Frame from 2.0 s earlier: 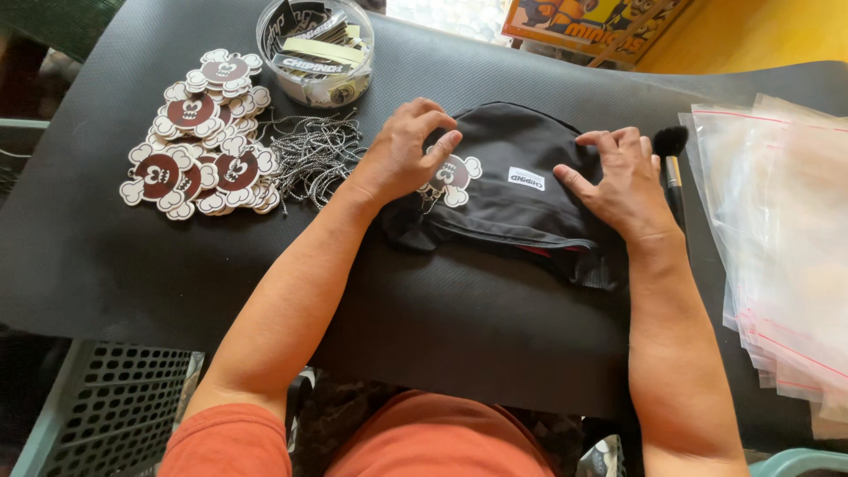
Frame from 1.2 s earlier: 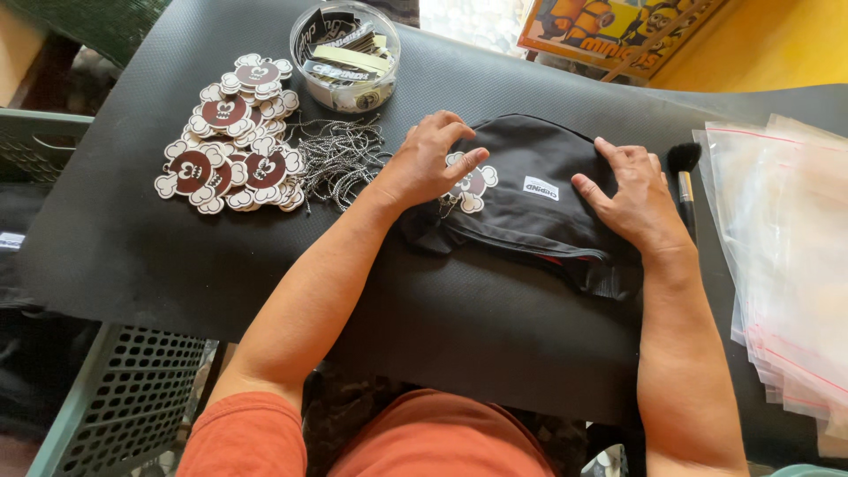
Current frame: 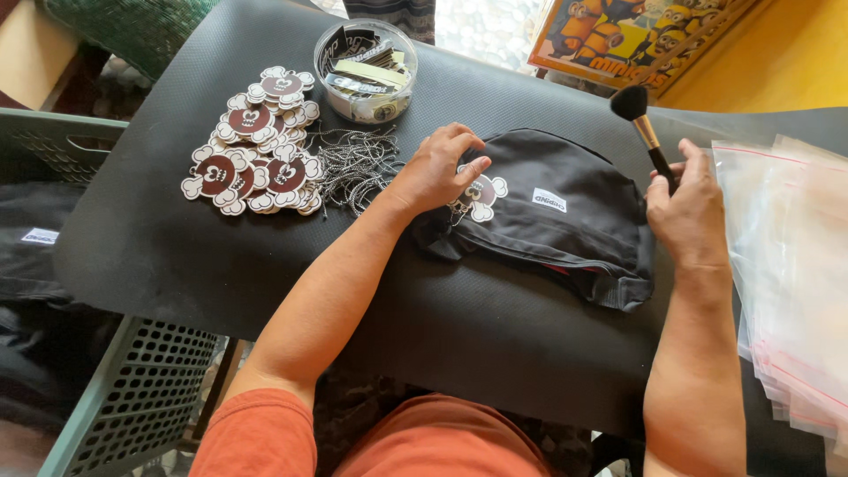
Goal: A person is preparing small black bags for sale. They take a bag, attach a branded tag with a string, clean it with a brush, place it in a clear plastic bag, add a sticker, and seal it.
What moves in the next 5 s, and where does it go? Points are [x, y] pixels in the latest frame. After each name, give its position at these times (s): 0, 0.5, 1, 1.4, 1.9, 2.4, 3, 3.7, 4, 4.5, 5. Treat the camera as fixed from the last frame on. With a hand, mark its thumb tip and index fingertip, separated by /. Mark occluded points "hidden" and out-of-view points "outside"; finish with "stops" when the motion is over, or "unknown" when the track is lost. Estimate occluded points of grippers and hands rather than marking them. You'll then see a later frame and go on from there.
black makeup brush: [656, 152] [704, 174] [597, 173] [704, 186] [699, 197] [699, 197] [699, 197] [699, 197] [699, 197] [699, 197] [691, 198]
left hand: [488, 163]/[484, 152] [487, 164]/[484, 153] [481, 162]/[482, 151] [485, 164]/[482, 151] [489, 163]/[490, 148] [493, 158]/[492, 140] [498, 168]/[492, 137] [520, 148]/[521, 129] [516, 157]/[520, 140] [518, 149]/[525, 117] [489, 207]/[471, 165]
right hand: [661, 178]/[684, 143] [720, 186]/[711, 172] [611, 189]/[602, 177] [721, 205]/[724, 202] [620, 185]/[633, 160] [623, 182]/[630, 173] [608, 182]/[617, 166] [605, 183]/[605, 160] [609, 183]/[609, 164] [611, 179]/[611, 147] [681, 211]/[693, 207]

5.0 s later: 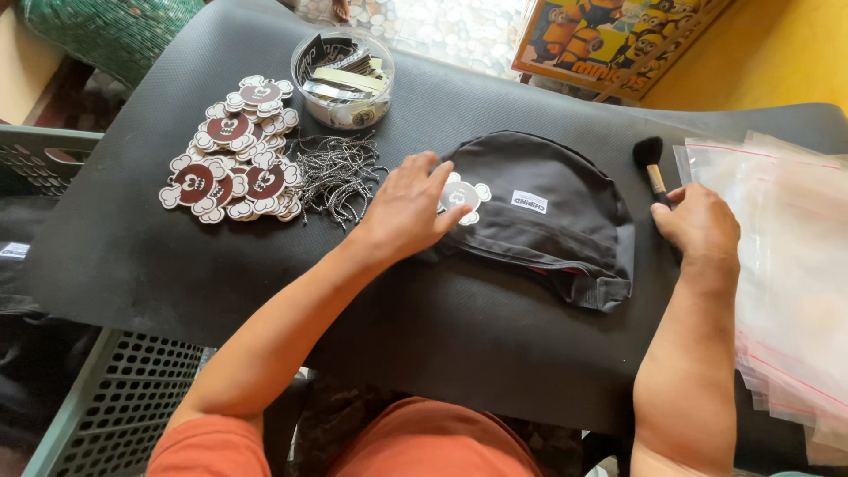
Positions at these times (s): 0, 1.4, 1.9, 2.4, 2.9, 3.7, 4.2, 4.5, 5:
black makeup brush: [661, 195] [638, 250] [601, 271] [656, 244] [674, 223] [527, 212] [571, 211] [618, 264] [612, 253]
left hand: [468, 210]/[450, 169] [452, 256]/[428, 198] [480, 270]/[494, 237] [514, 232]/[513, 214] [501, 211]/[513, 223] [442, 271]/[424, 220] [436, 268]/[424, 223] stops
right hand: [659, 209]/[671, 205] [658, 264]/[661, 258] [629, 290]/[621, 273] [694, 244]/[680, 237] [732, 180]/[715, 213] [559, 184]/[552, 183] [617, 197]/[608, 194] [693, 242]/[665, 249] [667, 254]/[653, 245]

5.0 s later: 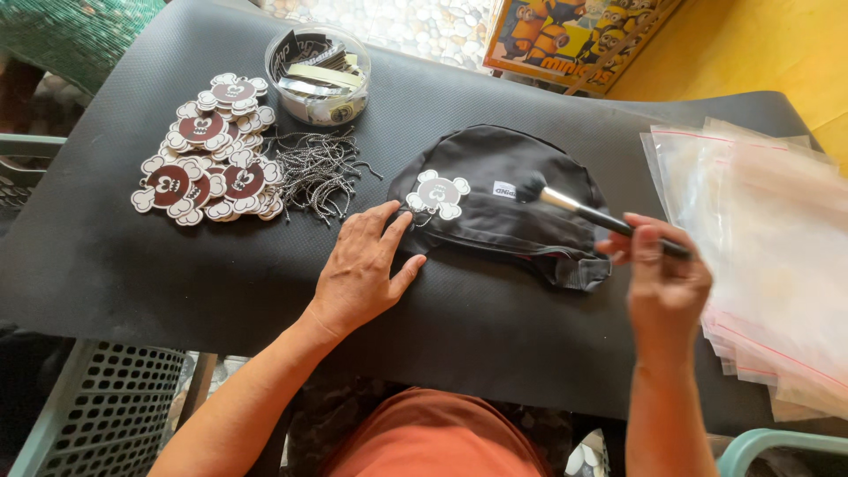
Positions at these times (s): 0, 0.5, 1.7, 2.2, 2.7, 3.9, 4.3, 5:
black makeup brush: [599, 217] [636, 200] [613, 238] [608, 229] [678, 234] [644, 228] stops
left hand: [422, 257]/[407, 216] [422, 257]/[408, 216] [432, 255]/[423, 205] [492, 247]/[490, 259] [501, 248]/[489, 263] [500, 249]/[492, 262] [456, 224]/[444, 196] [484, 249]/[481, 236]
right hand: [642, 229]/[629, 222] [630, 205]/[634, 191] [653, 259]/[650, 250] [654, 225]/[643, 226] [728, 216]/[725, 240] [639, 256]/[664, 244] [546, 267]/[545, 233] [541, 267]/[532, 246]

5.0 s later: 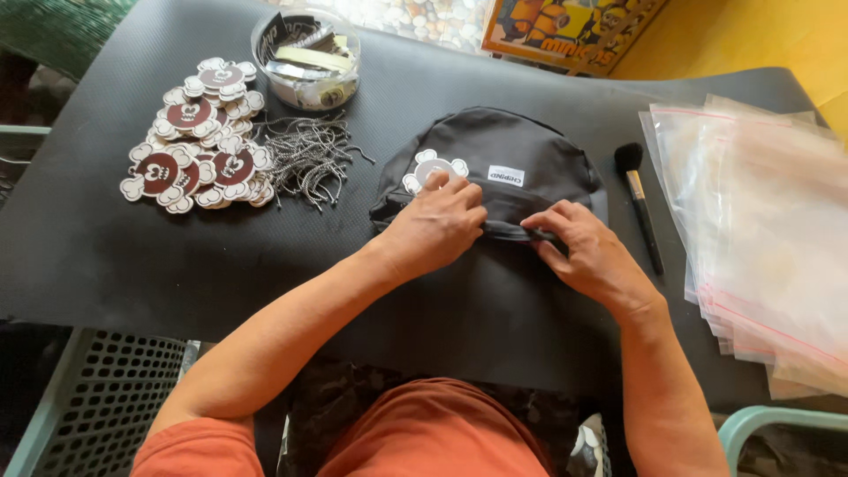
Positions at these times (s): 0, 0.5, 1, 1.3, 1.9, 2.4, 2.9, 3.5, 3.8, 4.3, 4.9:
small black zip bag with skull tag: [501, 187] [501, 188] [497, 189] [497, 189] [497, 189] [497, 189] [497, 189] [497, 189] [497, 189] [499, 193] [532, 221]
black makeup brush: [641, 207] [641, 207] [641, 207] [643, 207] [493, 173] [576, 157] [585, 160] [663, 206] [653, 204] stops
left hand: [477, 233]/[474, 220] [486, 228]/[471, 228] [461, 230]/[469, 184] [448, 233]/[429, 185] [437, 217]/[406, 168] [438, 219]/[395, 158] [437, 218]/[407, 176] [432, 219]/[407, 176] [434, 217]/[401, 172] [433, 213]/[390, 163] [462, 144]/[457, 120]
right hand: [535, 250]/[525, 229] [534, 250]/[533, 234] [558, 227]/[553, 219] [639, 224]/[658, 219] [523, 203]/[506, 168] [571, 162]/[579, 159] [581, 167]/[586, 160] [675, 222]/[687, 204] [662, 226]/[680, 215] [589, 220]/[617, 181] [649, 222]/[675, 207]

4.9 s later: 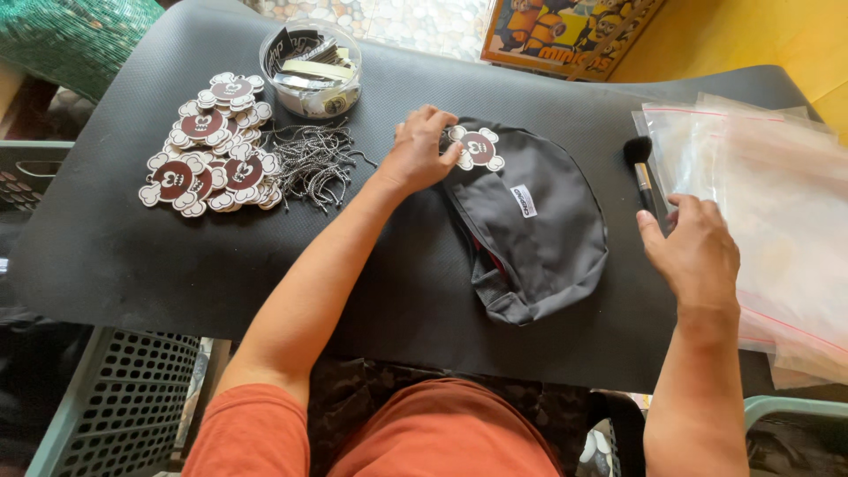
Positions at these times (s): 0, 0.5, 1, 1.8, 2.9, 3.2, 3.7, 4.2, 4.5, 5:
black makeup brush: [649, 200] [656, 197] [513, 144] [629, 171] [618, 156] [618, 156] [618, 156] [618, 156] [635, 138] [523, 218]
left hand: [461, 146]/[456, 123] [442, 123]/[429, 115] [445, 137]/[430, 122] [447, 135]/[431, 124] [458, 144]/[446, 117] [459, 145]/[445, 117] [459, 145]/[445, 117] [456, 131]/[443, 113] [536, 327]/[529, 241] [495, 305]/[482, 271]
right hand: [645, 215]/[670, 201] [662, 217]/[665, 212] [538, 169]/[533, 142] [635, 203]/[647, 190] [580, 158]/[586, 169] [589, 155]/[585, 169] [590, 157]/[586, 171] [618, 198]/[640, 194] [658, 165]/[655, 167] [561, 234]/[549, 231]

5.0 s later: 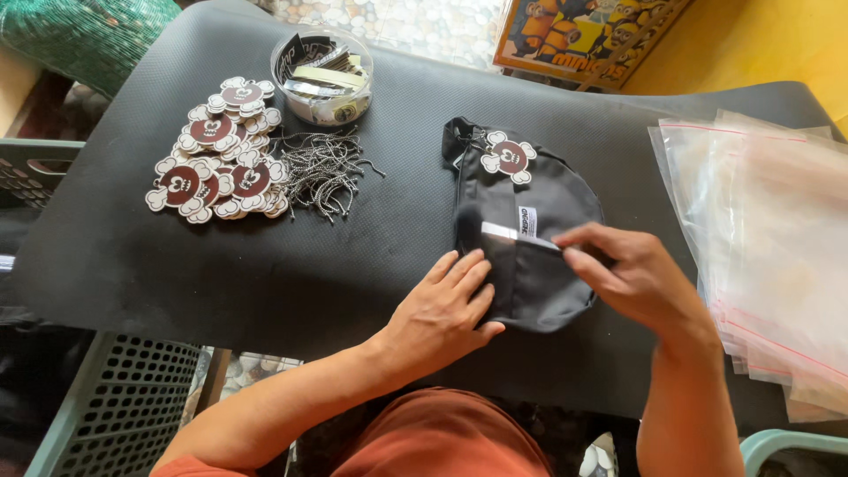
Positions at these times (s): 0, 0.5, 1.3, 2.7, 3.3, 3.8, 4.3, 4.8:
black makeup brush: [533, 241] [684, 217] [660, 210] stops
left hand: [500, 324]/[488, 289] [495, 325]/[466, 299] [514, 189]/[487, 154] [479, 166]/[471, 158] [459, 132]/[421, 126] [469, 138]/[461, 133] [468, 135]/[468, 135] [467, 136]/[466, 137]
right hand: [570, 254]/[558, 250] [725, 239]/[710, 236] [590, 217]/[607, 221] [589, 215]/[597, 206] [606, 207]/[624, 182] [595, 202]/[611, 185] [477, 158]/[501, 141] [458, 181]/[490, 161]

